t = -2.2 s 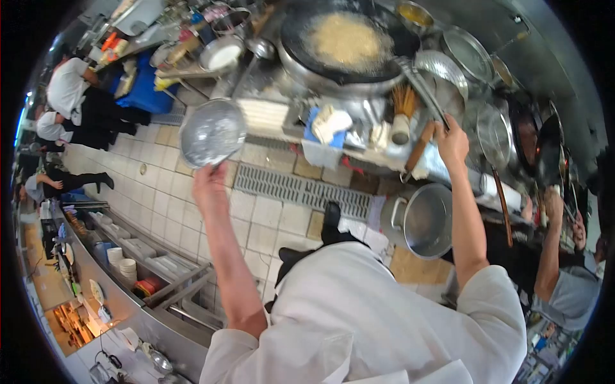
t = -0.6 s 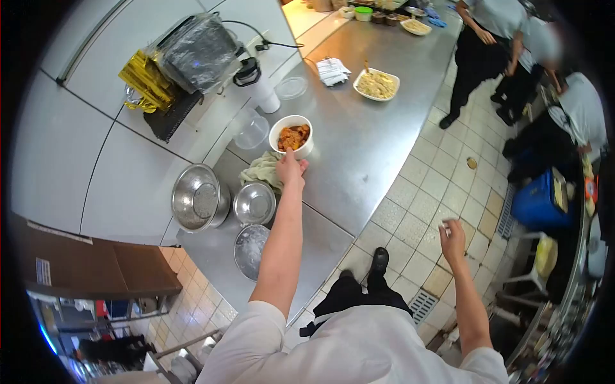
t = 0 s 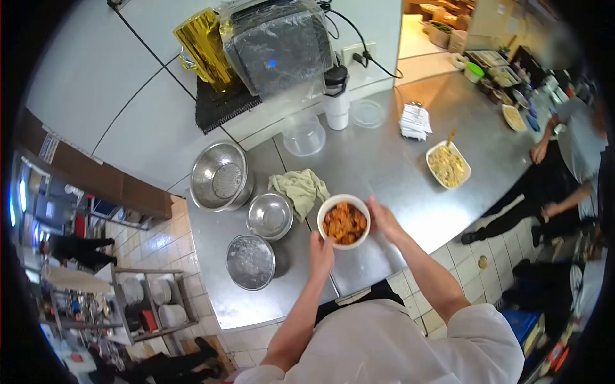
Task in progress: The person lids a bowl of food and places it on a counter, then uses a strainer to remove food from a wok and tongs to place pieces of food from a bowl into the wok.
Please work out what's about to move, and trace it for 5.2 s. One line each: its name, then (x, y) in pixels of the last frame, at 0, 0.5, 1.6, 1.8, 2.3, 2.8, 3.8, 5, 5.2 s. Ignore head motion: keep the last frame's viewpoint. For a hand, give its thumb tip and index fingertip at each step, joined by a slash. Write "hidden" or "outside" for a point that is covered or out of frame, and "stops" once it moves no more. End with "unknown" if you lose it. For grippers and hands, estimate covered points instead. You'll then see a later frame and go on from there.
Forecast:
round white paper bowl of food: (344, 222) (361, 222) (346, 234) (346, 242) (342, 240) (342, 301) outside hidden hidden
clear round plastic lid: (368, 113) (367, 111) (350, 227) (352, 230) (351, 227) (356, 271) (160, 368) hidden hidden
left hand: (331, 237)/(327, 234) (339, 248)/(337, 248) (332, 229)/(318, 222) (332, 239)/(322, 228) (323, 232)/(317, 226) (327, 276)/(327, 272) outside/(160, 383) (83, 324)/(79, 319) (94, 329)/(91, 325)
right hand: (371, 196)/(362, 209) (374, 126)/(373, 124) (358, 206)/(351, 197) (368, 212)/(360, 202) (359, 206)/(352, 201) (366, 259)/(358, 253) (153, 357)/(159, 360) (203, 325)/(204, 316) (193, 320)/(196, 312)

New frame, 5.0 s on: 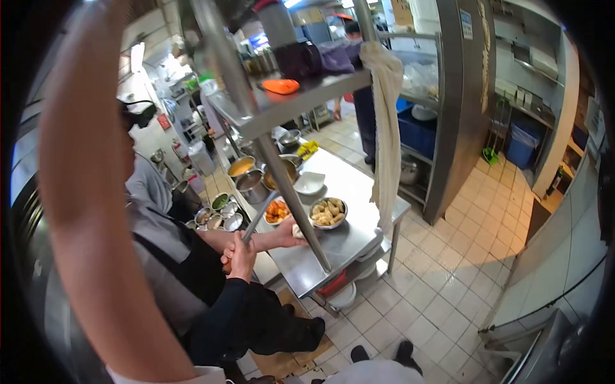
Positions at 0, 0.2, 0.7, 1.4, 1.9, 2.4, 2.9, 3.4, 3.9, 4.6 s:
square white dish of orange food: (277, 211) (277, 211) (277, 211) (277, 211) (277, 211) (267, 216) (272, 243) (308, 328) outside hidden
left hand: (317, 213)/(316, 191) (315, 241)/(314, 224) (319, 226)/(314, 215) (255, 194)/(246, 185) (187, 164)/(183, 163) (270, 221)/(272, 220) (268, 250)/(268, 251) (289, 332)/(291, 329) outside/(457, 383) unknown
right hand: outside/(433, 383) (424, 379)/(433, 374) (441, 314)/(445, 313) (433, 301)/(437, 299) (431, 307)/(436, 305) (428, 371)/(436, 365) (407, 378)/(413, 376) outside outside outside

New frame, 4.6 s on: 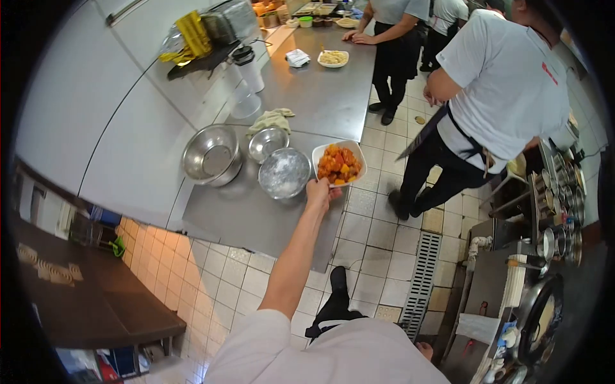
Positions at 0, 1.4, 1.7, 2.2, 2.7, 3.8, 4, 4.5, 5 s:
mesh strainer with wooden handle: hidden outside outside outside outside outside outside (543, 361) (524, 363)
square white dish of orange food: (339, 163) hidden hidden hidden hidden hidden hidden hidden (413, 22)
left hand: (328, 178)/(330, 176) (376, 274)/(377, 267) (439, 281)/(447, 272) (461, 324)/(468, 318) (467, 322)/(464, 316) (465, 326)/(467, 321) (462, 320)/(463, 316) (457, 304)/(460, 299) (394, 285)/(394, 281)
right hand: (418, 341)/(419, 342) outside (482, 344)/(481, 348) (477, 332)/(475, 333) (459, 376)/(458, 372) (462, 383)/(459, 377) outside outside (514, 375)/(518, 376)

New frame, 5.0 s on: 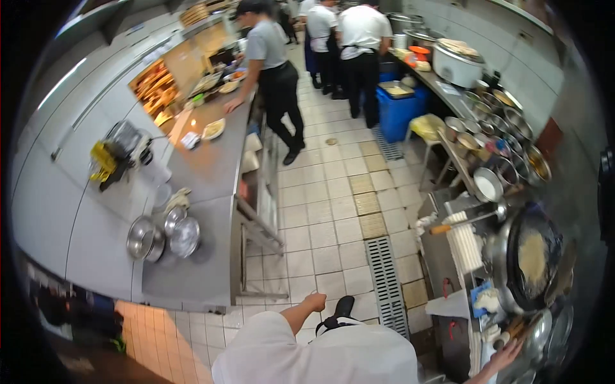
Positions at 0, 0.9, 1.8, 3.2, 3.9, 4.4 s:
mesh strainer with wooden handle: (533, 312) (549, 330) (523, 348) (523, 348) (523, 348) (532, 343)
left hand: (321, 302)/(323, 298) (337, 301)/(340, 294) (374, 278)/(378, 276) (303, 317)/(308, 312) (322, 291)/(326, 285) (292, 312)/(288, 315)
right hand: (516, 338)/(525, 335) (507, 359)/(512, 361) (278, 374)/(275, 373) outside (472, 378)/(468, 378) (511, 355)/(508, 360)

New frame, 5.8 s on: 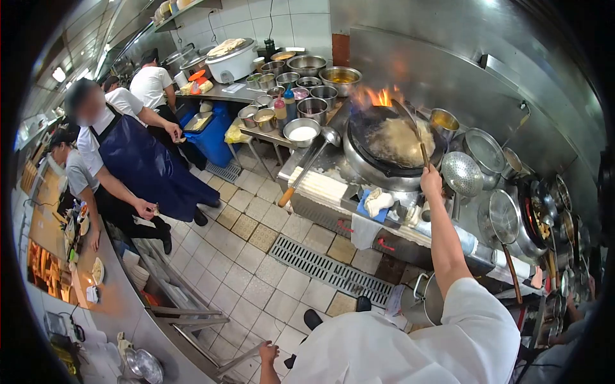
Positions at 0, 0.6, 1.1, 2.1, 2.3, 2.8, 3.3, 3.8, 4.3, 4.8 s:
mesh strainer with wooden handle: (412, 126) (392, 120) (417, 137) (427, 137) (417, 130) (416, 145) (395, 121) (411, 136) (413, 125) (399, 120)
left hand: (277, 345)/(271, 340) (283, 329)/(277, 322) (302, 318)/(297, 308) (295, 353)/(289, 349) (293, 349)/(293, 348) (287, 346)/(281, 340) (285, 349)/(280, 343) (288, 349)/(283, 345) (288, 348)/(283, 343) (291, 356)/(285, 352)
right hand: (427, 163)/(428, 162) (419, 166)/(417, 167) (433, 179)/(431, 175) (429, 177)/(429, 179) (434, 166)/(431, 173) (423, 168)/(418, 173) (419, 170)/(414, 172) (421, 177)/(420, 172) (433, 173)/(431, 169) (421, 163)/(418, 161)

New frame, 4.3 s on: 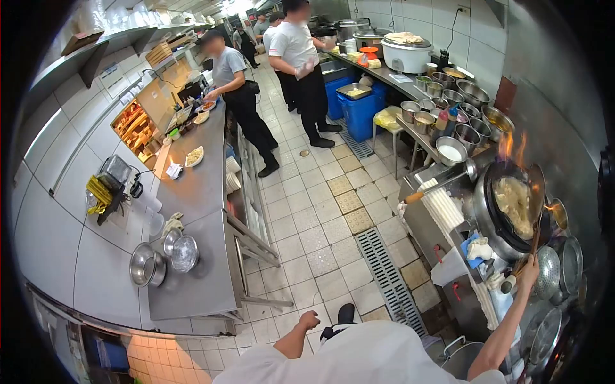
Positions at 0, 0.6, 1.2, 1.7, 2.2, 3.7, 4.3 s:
mesh strainer with wooden handle: (536, 202) (529, 189) (539, 212) (555, 217) (531, 214) (524, 194) (531, 209)
right hand: (531, 253)/(531, 249) (529, 238)/(527, 235) (533, 255)/(534, 252) (539, 266)/(540, 263) (526, 239)/(522, 243) (525, 236)/(524, 234) (529, 253)/(530, 249)

